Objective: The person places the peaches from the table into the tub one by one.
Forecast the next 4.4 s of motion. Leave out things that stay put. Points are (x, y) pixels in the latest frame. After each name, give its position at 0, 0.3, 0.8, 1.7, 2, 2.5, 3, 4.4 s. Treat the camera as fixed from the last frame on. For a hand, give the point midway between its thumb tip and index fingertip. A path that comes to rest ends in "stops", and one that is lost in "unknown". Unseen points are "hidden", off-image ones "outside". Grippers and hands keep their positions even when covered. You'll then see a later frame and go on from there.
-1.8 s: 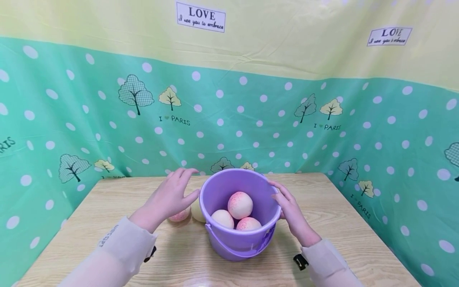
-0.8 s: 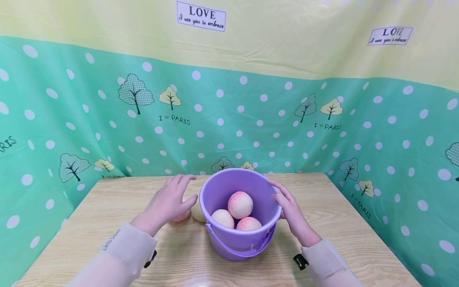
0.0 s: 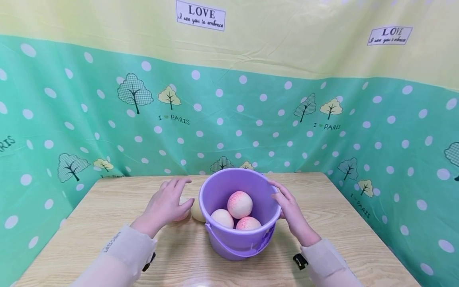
left hand: (187, 191) (186, 191) (184, 195) (181, 202) (181, 204) (181, 206) stops

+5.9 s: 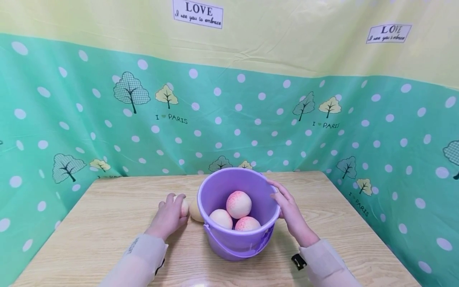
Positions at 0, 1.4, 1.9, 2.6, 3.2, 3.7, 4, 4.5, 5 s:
pink and cream peach: (178, 209) (175, 208) (175, 206) (174, 202) (176, 200) (175, 197) (175, 197) (177, 196) (179, 195)
left hand: (181, 208) (178, 206) (178, 205) (177, 201) (179, 199) (177, 196) (177, 195) (179, 195) (181, 194)

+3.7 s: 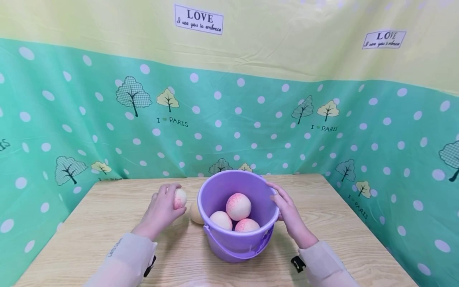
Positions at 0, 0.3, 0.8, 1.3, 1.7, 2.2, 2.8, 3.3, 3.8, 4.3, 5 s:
pink and cream peach: (176, 199) (176, 199) (177, 198) (180, 197) (182, 196) (183, 192) (183, 187) (183, 184) (186, 182) (186, 180) (190, 180)
left hand: (178, 198) (178, 197) (179, 197) (182, 196) (184, 195) (186, 192) (184, 188) (186, 185) (188, 184) (190, 182) (194, 181)

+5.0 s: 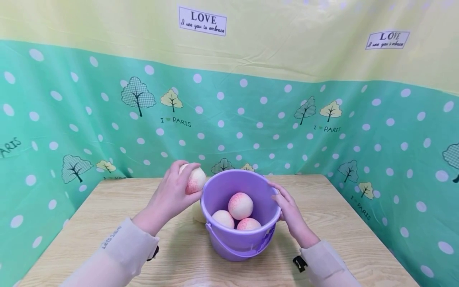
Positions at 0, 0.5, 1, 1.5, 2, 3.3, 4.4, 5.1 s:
pink and cream peach: (193, 179) (198, 178) (203, 177) (208, 177) (212, 178) (226, 184) (235, 190) (240, 193)
left hand: (197, 180) (201, 179) (206, 179) (211, 179) (216, 180) (229, 185) (239, 191) (244, 195)

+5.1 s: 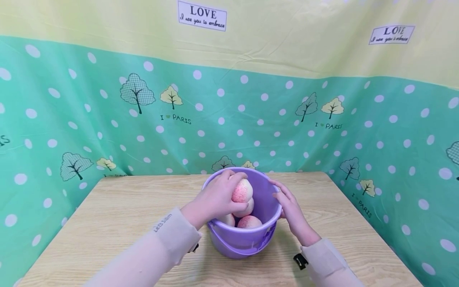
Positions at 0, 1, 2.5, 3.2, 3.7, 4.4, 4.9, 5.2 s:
pink and cream peach: (241, 191) (233, 223) stops
left hand: (245, 192) (243, 189) (220, 179) (210, 174) (204, 173) (201, 177) (199, 177) (197, 179)

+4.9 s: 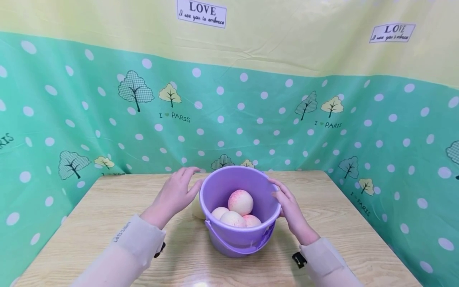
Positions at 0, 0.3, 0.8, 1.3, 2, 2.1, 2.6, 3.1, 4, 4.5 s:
left hand: (198, 176) (196, 178) (196, 184) (198, 190) (200, 197) (201, 198) (203, 202) (205, 206) (206, 204) (210, 200)

